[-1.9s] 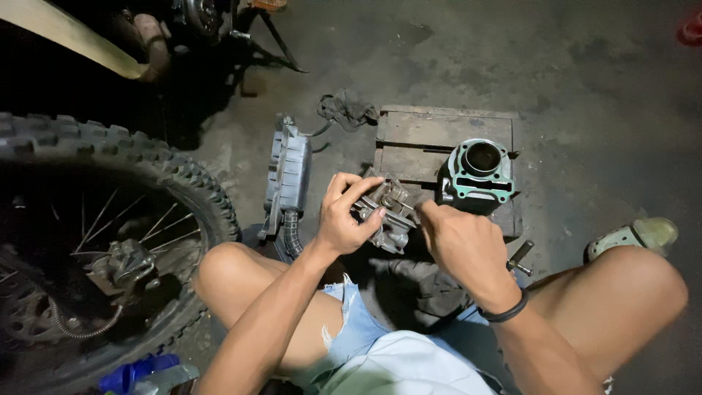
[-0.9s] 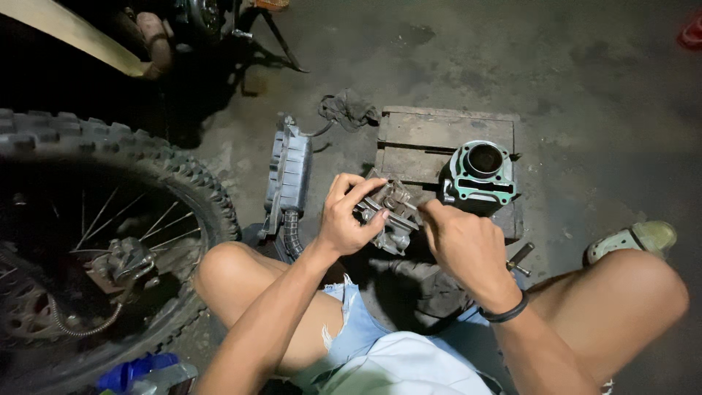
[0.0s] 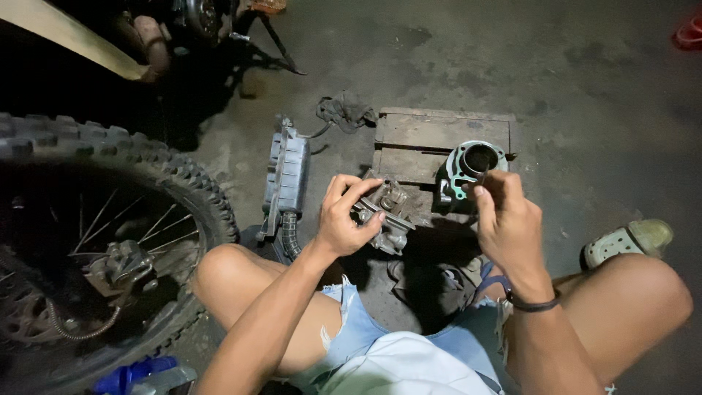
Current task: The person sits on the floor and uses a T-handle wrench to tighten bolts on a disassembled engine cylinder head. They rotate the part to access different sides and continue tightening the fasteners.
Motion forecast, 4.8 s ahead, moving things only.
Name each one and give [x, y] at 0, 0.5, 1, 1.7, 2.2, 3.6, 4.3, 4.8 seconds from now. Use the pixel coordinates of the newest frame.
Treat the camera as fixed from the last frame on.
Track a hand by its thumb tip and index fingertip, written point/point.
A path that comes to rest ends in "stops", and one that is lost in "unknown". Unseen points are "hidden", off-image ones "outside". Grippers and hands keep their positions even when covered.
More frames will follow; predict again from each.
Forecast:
metal T-handle wrench: [483, 197] [470, 197] [488, 191] [473, 208] [453, 213] [479, 204] [448, 211] [438, 217]
right hand: [479, 191]/[482, 180] [471, 197]/[469, 192] [489, 186]/[502, 162] [450, 199]/[437, 212] [427, 207]/[424, 219] [459, 197]/[448, 213] [421, 203]/[415, 216] [415, 211]/[416, 225]

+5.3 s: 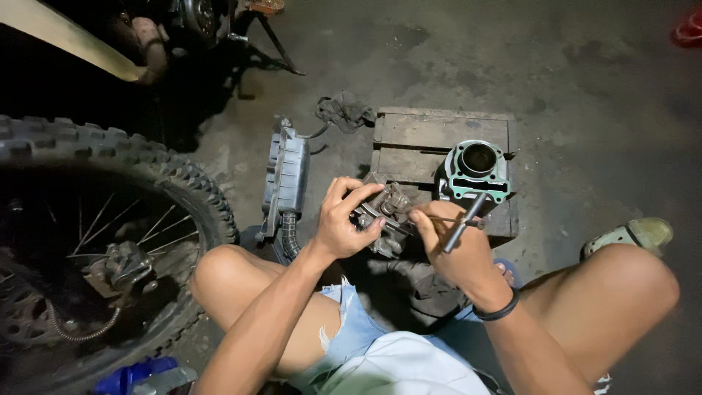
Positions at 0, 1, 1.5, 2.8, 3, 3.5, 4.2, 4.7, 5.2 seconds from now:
metal T-handle wrench: [441, 219] [417, 227] [430, 230] [478, 203] [489, 201] [483, 201] [450, 222] [444, 218] [449, 233]
right hand: [413, 213]/[411, 217] [402, 226]/[402, 215] [419, 226]/[416, 222] [491, 192]/[475, 204] [512, 188]/[490, 201] [496, 188]/[485, 200] [435, 211]/[431, 215] [431, 212]/[426, 216] [438, 226]/[432, 229]

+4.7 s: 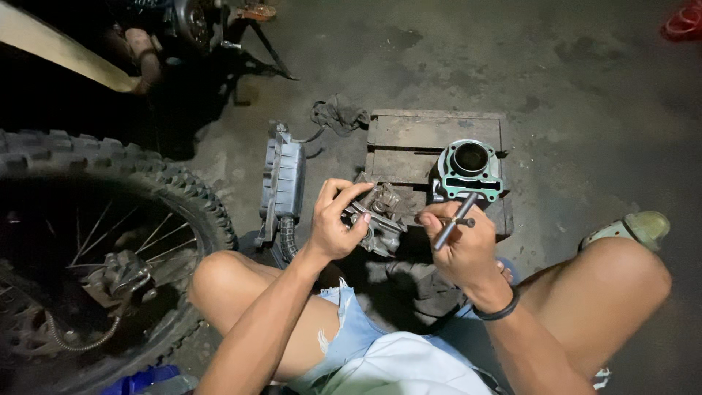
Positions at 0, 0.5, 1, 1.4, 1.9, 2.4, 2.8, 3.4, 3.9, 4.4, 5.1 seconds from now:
silver engine cylinder head: [377, 219] [378, 219] [378, 220] [377, 218] [373, 216] [369, 212] [371, 222] [368, 223] [369, 224] [372, 222] [370, 198]
metal T-handle wrench: [438, 218] [443, 233] [435, 226] [428, 222] [437, 223] [433, 228] [422, 248] [413, 261] [413, 260] [472, 241] [480, 215]
left hand: [370, 217]/[370, 185] [371, 216]/[371, 186] [371, 216]/[371, 186] [371, 216]/[370, 185] [370, 215]/[358, 175] [366, 214]/[338, 164] [370, 236]/[354, 187] [368, 241]/[353, 198] [369, 240]/[357, 201] [371, 235]/[366, 205] [356, 175]/[358, 169]
right hand: [425, 213]/[420, 217] [432, 226]/[426, 229] [423, 220]/[418, 222] [413, 216]/[413, 219] [421, 217]/[419, 221] [421, 218]/[419, 225] [410, 240]/[408, 246] [399, 247]/[404, 254] [397, 249]/[402, 252] [476, 240]/[464, 246] [500, 212]/[481, 215]

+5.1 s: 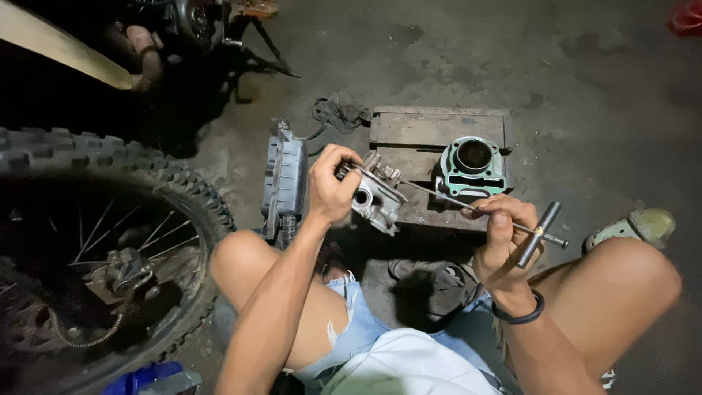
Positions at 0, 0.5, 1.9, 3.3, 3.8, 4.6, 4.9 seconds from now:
silver engine cylinder head: [372, 195] [369, 182] [359, 174] [361, 180] stops
metal T-handle wrench: [483, 212] [482, 205] [527, 176] [473, 204] [473, 204] [472, 210] [478, 211]
left hand: [358, 172]/[359, 166] [349, 156]/[353, 152] [338, 145]/[334, 154] [353, 158]/[339, 155] [376, 210]/[360, 158] [366, 211]/[358, 159] [367, 210]/[360, 160]
right hand: [503, 209]/[484, 212] [500, 205]/[482, 204] [520, 177]/[520, 162] [455, 203]/[457, 204] [454, 205]/[457, 205] [453, 210]/[456, 210] [460, 199]/[453, 206]

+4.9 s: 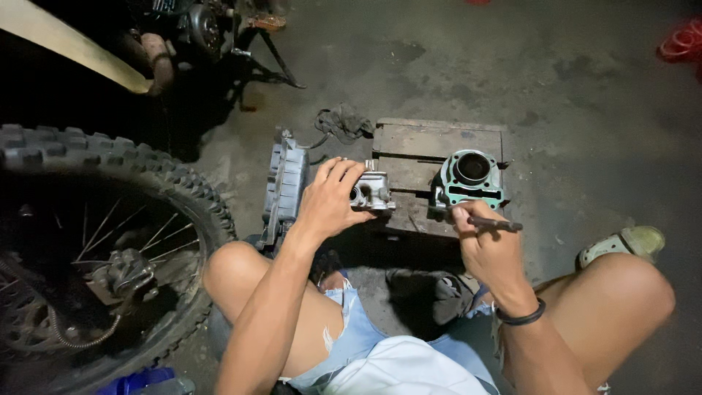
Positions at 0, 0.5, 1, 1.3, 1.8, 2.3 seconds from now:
metal T-handle wrench: [477, 221] [470, 220] [479, 202] [450, 210] [456, 207] [529, 198]
left hand: [369, 218]/[364, 170] [368, 217]/[362, 168] [388, 215]/[372, 169] [396, 206]/[395, 177] [395, 205]/[392, 197] [379, 187]/[382, 180]
right hand: [460, 209]/[453, 215] [452, 218]/[452, 220] [501, 194]/[486, 198] [450, 206]/[438, 205] [461, 199]/[446, 202] [552, 183]/[533, 196]

